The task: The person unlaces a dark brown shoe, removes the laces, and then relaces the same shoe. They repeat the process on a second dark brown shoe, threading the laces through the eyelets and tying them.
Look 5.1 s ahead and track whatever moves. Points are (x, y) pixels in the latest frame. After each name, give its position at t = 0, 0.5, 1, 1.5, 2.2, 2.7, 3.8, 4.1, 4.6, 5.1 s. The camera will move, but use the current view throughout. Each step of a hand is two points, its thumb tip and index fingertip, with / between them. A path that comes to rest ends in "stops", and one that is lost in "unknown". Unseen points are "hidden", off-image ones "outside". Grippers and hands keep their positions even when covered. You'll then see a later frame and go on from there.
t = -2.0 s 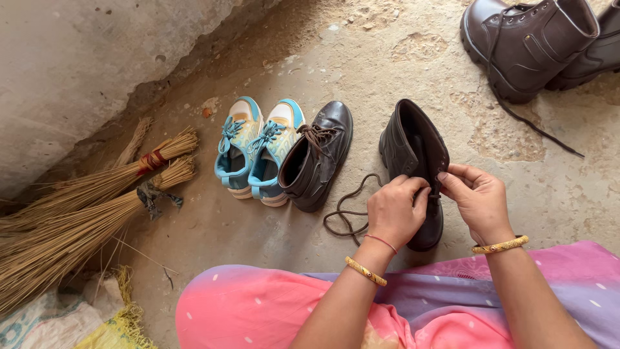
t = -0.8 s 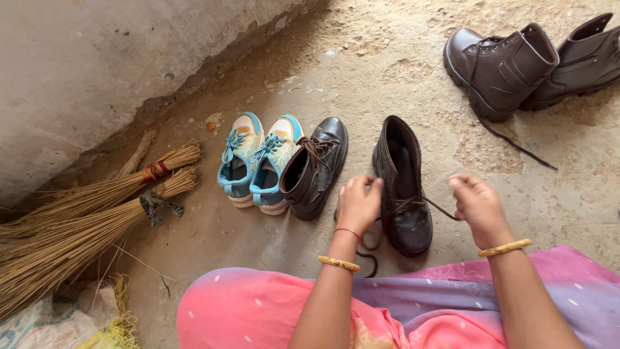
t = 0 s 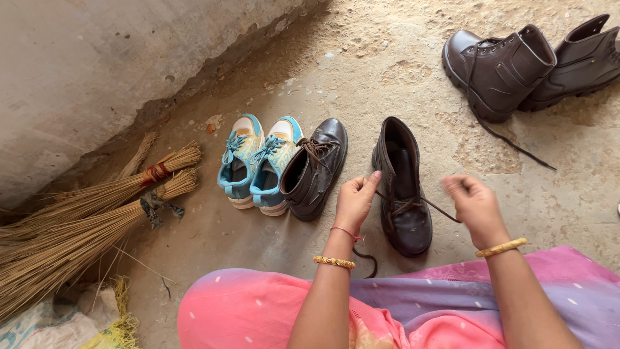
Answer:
dark brown shoelace: (411, 202) (411, 199) (410, 201) (408, 201) (414, 197) (414, 205) (426, 201) (428, 201) (426, 201) (416, 202)
left hand: (378, 172)/(365, 197) (373, 171)/(369, 193) (361, 170)/(365, 187) (355, 170)/(357, 189) (366, 184)/(366, 202) (363, 215)/(348, 204) (399, 210)/(401, 215) (399, 214)/(395, 211) (387, 203)/(383, 203) (394, 196)/(383, 194)
right hand: (447, 179)/(442, 184) (485, 170)/(480, 182) (488, 174)/(483, 188) (498, 171)/(494, 185) (509, 193)/(498, 183) (492, 189)/(474, 192) (494, 183)/(483, 181) (471, 207)/(479, 190) (445, 238)/(441, 233) (437, 200)/(439, 196)

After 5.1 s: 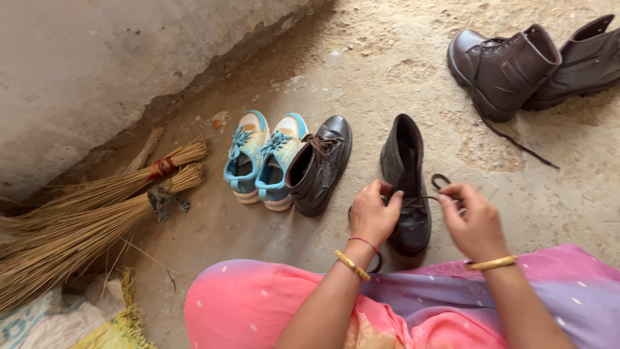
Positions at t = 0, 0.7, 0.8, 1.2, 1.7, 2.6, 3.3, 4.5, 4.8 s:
dark brown shoelace: (421, 199) (403, 206) (404, 207) (407, 196) (409, 197) (396, 192) (395, 199) (385, 200) (403, 215)
left hand: (399, 193)/(389, 191) (397, 195)/(394, 192) (398, 196)/(394, 193) (359, 178)/(361, 180) (382, 188)/(380, 189) (341, 170)/(346, 181) (378, 199)/(346, 178) (369, 186)/(373, 199) (381, 198)/(374, 202)
right hand: (442, 197)/(444, 193) (410, 197)/(411, 192) (411, 195)/(410, 190) (471, 176)/(470, 174) (416, 229)/(451, 202) (418, 228)/(448, 208) (416, 229)/(443, 210) (423, 232)/(410, 215) (502, 195)/(487, 190)

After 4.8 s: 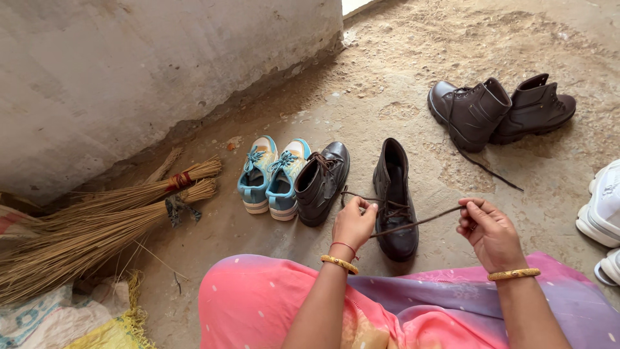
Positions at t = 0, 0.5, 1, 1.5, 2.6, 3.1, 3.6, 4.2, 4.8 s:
dark brown shoelace: (391, 221) (368, 198) (359, 192) (354, 201) (399, 210) stops
left hand: (373, 206)/(367, 211) (417, 226)/(423, 214) (399, 197)/(397, 190) (409, 200)/(408, 197) (377, 188)/(371, 193) (381, 189)/(372, 207) (381, 189)/(373, 207) (380, 190)/(370, 207) (384, 195)/(375, 207)
right hand: (471, 204)/(460, 201) (427, 220)/(426, 216) (406, 192)/(414, 182) (420, 192)/(420, 186) (438, 186)/(434, 189) (422, 202)/(427, 206) (417, 203)/(422, 204) (418, 201)/(421, 205) (413, 205)/(418, 205)

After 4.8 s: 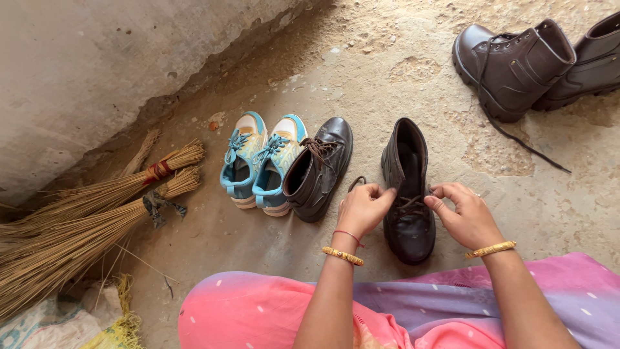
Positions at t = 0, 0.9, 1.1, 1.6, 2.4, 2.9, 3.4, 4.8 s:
dark brown ankle shoe: (409, 191) (406, 197) (407, 205) (410, 226) (410, 226) (388, 216) (395, 219) (403, 216)
dark brown shoelace: (411, 205) (414, 204) (416, 209) (445, 213) (416, 219) (406, 232) (410, 221) (405, 216)
left hand: (393, 190)/(382, 203) (373, 191)/(368, 202) (373, 196)/(367, 208) (435, 228)/(428, 212) (385, 223)/(370, 221) (406, 222)/(399, 228) (412, 210)/(390, 202) (388, 204)/(386, 203)
right hand: (429, 199)/(435, 197) (462, 192)/(462, 205) (459, 194)/(465, 209) (522, 197)/(505, 191) (471, 227)/(474, 213) (407, 230)/(406, 222) (425, 215)/(427, 206) (419, 213)/(421, 206)

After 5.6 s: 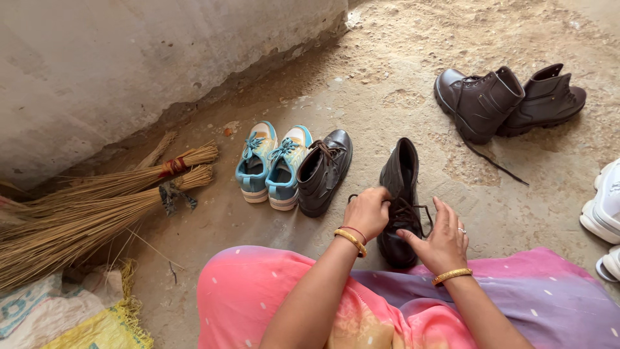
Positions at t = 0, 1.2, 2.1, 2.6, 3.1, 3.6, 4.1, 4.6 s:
dark brown ankle shoe: (401, 202) (399, 202) (400, 202) (399, 202) (399, 201) (412, 194) stops
dark brown shoelace: (405, 211) (399, 209) (401, 209) (397, 204) (396, 205) (355, 197) (411, 216) (411, 213)
left hand: (387, 204)/(386, 199) (381, 178)/(383, 189) (390, 198)/(377, 192) (377, 191)/(373, 192) (391, 205)/(375, 198) (402, 188)/(397, 184) (388, 184)/(391, 183) (392, 181)/(389, 184)
right hand: (400, 233)/(439, 198) (398, 235)/(433, 199) (398, 234)/(430, 202) (399, 234)/(423, 208) (399, 234)/(424, 208) (394, 232)/(401, 201) (457, 214)/(445, 212) (454, 208)/(450, 199)

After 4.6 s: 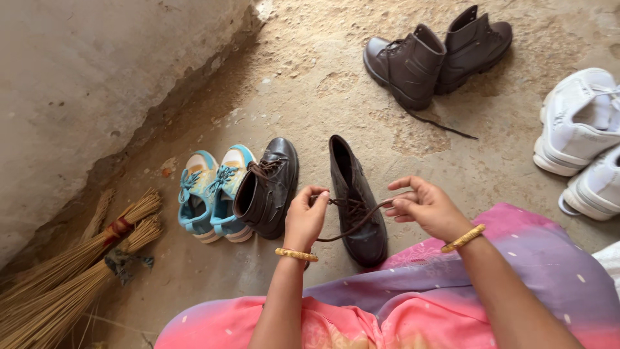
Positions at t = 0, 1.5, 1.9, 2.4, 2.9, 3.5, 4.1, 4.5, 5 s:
dark brown ankle shoe: (357, 202) (342, 196) (341, 194) (343, 193) (344, 194) (342, 194) (344, 193) (344, 194) (334, 194)
dark brown shoelace: (356, 219) (290, 230) (289, 229) (289, 229) (289, 231) (290, 231) (292, 230) (292, 232) (299, 231)
left hand: (327, 193)/(327, 194) (348, 212)/(345, 209) (346, 209)/(343, 206) (347, 205)/(345, 202) (348, 203)/(345, 203) (347, 205)/(345, 203) (348, 204)/(348, 200) (348, 205)/(349, 201) (345, 200)/(340, 204)
right hand: (399, 201)/(393, 191) (354, 195)/(364, 176) (359, 192)/(363, 181) (363, 190)/(365, 181) (364, 191)/(365, 182) (361, 196)/(364, 188) (369, 201)/(366, 196) (371, 200)/(368, 196) (378, 190)/(376, 191)

